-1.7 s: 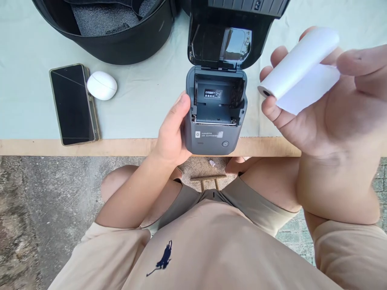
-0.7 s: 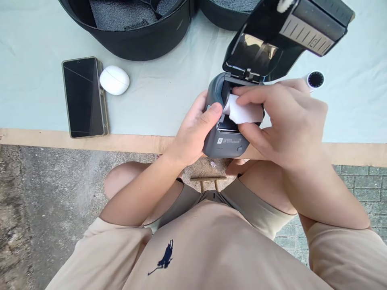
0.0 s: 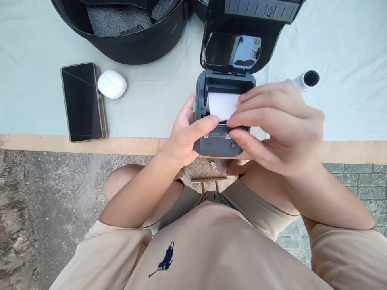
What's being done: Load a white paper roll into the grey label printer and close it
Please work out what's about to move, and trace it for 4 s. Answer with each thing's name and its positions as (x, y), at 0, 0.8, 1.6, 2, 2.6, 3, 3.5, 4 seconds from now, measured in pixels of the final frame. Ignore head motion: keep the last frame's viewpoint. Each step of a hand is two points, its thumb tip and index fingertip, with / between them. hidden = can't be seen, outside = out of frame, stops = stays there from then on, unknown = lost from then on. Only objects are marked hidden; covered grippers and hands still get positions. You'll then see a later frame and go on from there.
grey label printer: (224, 113) (227, 113) (225, 111) (226, 111) (231, 114) (232, 114) (230, 116) (229, 113)
white paper roll with narrow core: (225, 106) (229, 112) (226, 116) (225, 118) (228, 122) (227, 140) (223, 146) (224, 144)
left hand: (220, 115)/(217, 98) (213, 105)/(218, 100) (227, 126)/(218, 97) (226, 124)/(217, 94) (229, 134)/(224, 96) (228, 129)/(221, 91) (219, 112)/(225, 93) (190, 94)/(223, 96)
right hand: (230, 134)/(229, 127) (237, 126)/(236, 124) (236, 131)/(252, 86) (234, 134)/(257, 75) (283, 91)/(283, 75) (247, 121)/(249, 93) (236, 133)/(243, 79) unknown

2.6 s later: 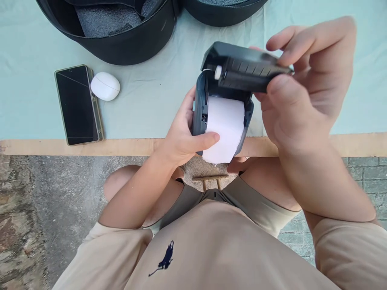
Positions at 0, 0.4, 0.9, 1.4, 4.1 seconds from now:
white paper roll with narrow core: (225, 119) (224, 138) (220, 144) (221, 141) (332, 65)
left hand: (221, 132)/(216, 93) (219, 126)/(212, 88) (209, 109)/(215, 90) (182, 92)/(215, 93) (204, 93)/(226, 93)
right hand: (273, 85)/(272, 68) (239, 118)/(240, 88) (228, 130)/(232, 74) unknown

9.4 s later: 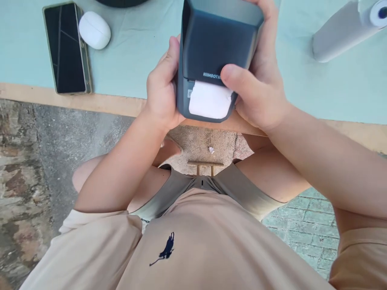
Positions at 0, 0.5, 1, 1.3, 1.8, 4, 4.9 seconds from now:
grey label printer: (215, 60) (215, 60) (209, 62) (212, 56) (201, 54) (202, 58) (203, 55)
white paper roll with narrow core: (349, 31) (349, 31) (349, 31) (349, 31) (349, 31) hidden (203, 56)
white paper roll with wide black core: (210, 98) (209, 99) (209, 63) (216, 67) outside hidden hidden
left hand: (180, 20)/(212, 39) (175, 30)/(203, 22) (170, 29)/(204, 18) (190, 30)/(209, 19) (168, 29)/(197, 21) (189, 53)/(200, 31) (180, 48)/(195, 35)

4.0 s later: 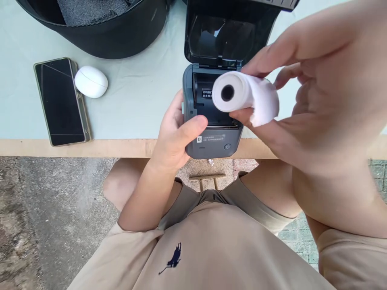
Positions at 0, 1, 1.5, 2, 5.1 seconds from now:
white paper roll with narrow core: hidden (214, 110) (214, 115) (219, 119) hidden
left hand: (203, 111)/(208, 87) (196, 111)/(203, 90) (208, 125)/(201, 91) (213, 138)/(198, 82) (186, 97)/(208, 80)

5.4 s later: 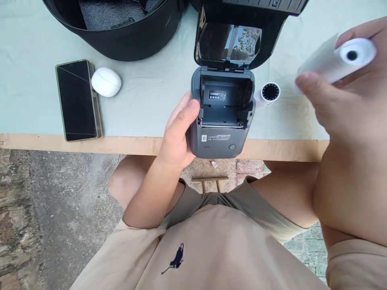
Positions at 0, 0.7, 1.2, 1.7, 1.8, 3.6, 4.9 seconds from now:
grey label printer: (222, 111) (218, 108) (210, 105) (219, 110) (218, 111) (221, 111) (224, 111)
white paper roll with narrow core: (336, 61) (308, 71) stops
white paper roll with wide black core: (267, 93) (261, 96) (271, 96) (306, 73) (238, 98) (225, 118) (224, 141)
left hand: (196, 96)/(219, 82) (187, 92)/(214, 88) (175, 91)/(207, 87) (196, 97)/(212, 85) (200, 99)/(211, 86) (224, 128)/(215, 90) (185, 93)/(214, 93)
right hand: (289, 86)/(316, 47) (258, 107)/(253, 89) (274, 89)/(271, 67) unknown

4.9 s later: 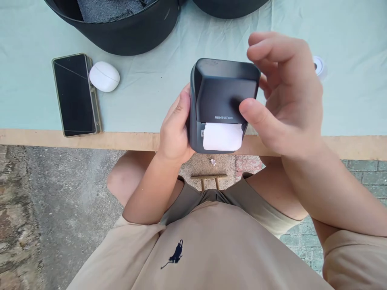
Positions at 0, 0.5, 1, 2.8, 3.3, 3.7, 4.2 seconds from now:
grey label printer: (223, 105) (219, 104) (219, 106) (210, 99) (210, 100) (214, 104) (217, 107)
white paper roll with narrow core: (317, 68) (317, 68) hidden (299, 77) (316, 55) (276, 73) (228, 94)
white paper roll with wide black core: (223, 135) (220, 128) (222, 107) (254, 95) (254, 95) hidden hidden
left hand: (185, 87)/(213, 88) (183, 86)/(211, 83) (196, 93)/(214, 76) (181, 86)/(205, 63) (181, 87)/(206, 69) (196, 95)/(206, 76) (212, 109)/(212, 83)
right hand: (241, 109)/(242, 61) (235, 112)/(253, 66) (237, 93)/(233, 81) (279, 89)/(294, 60) (308, 64)/(309, 28) unknown

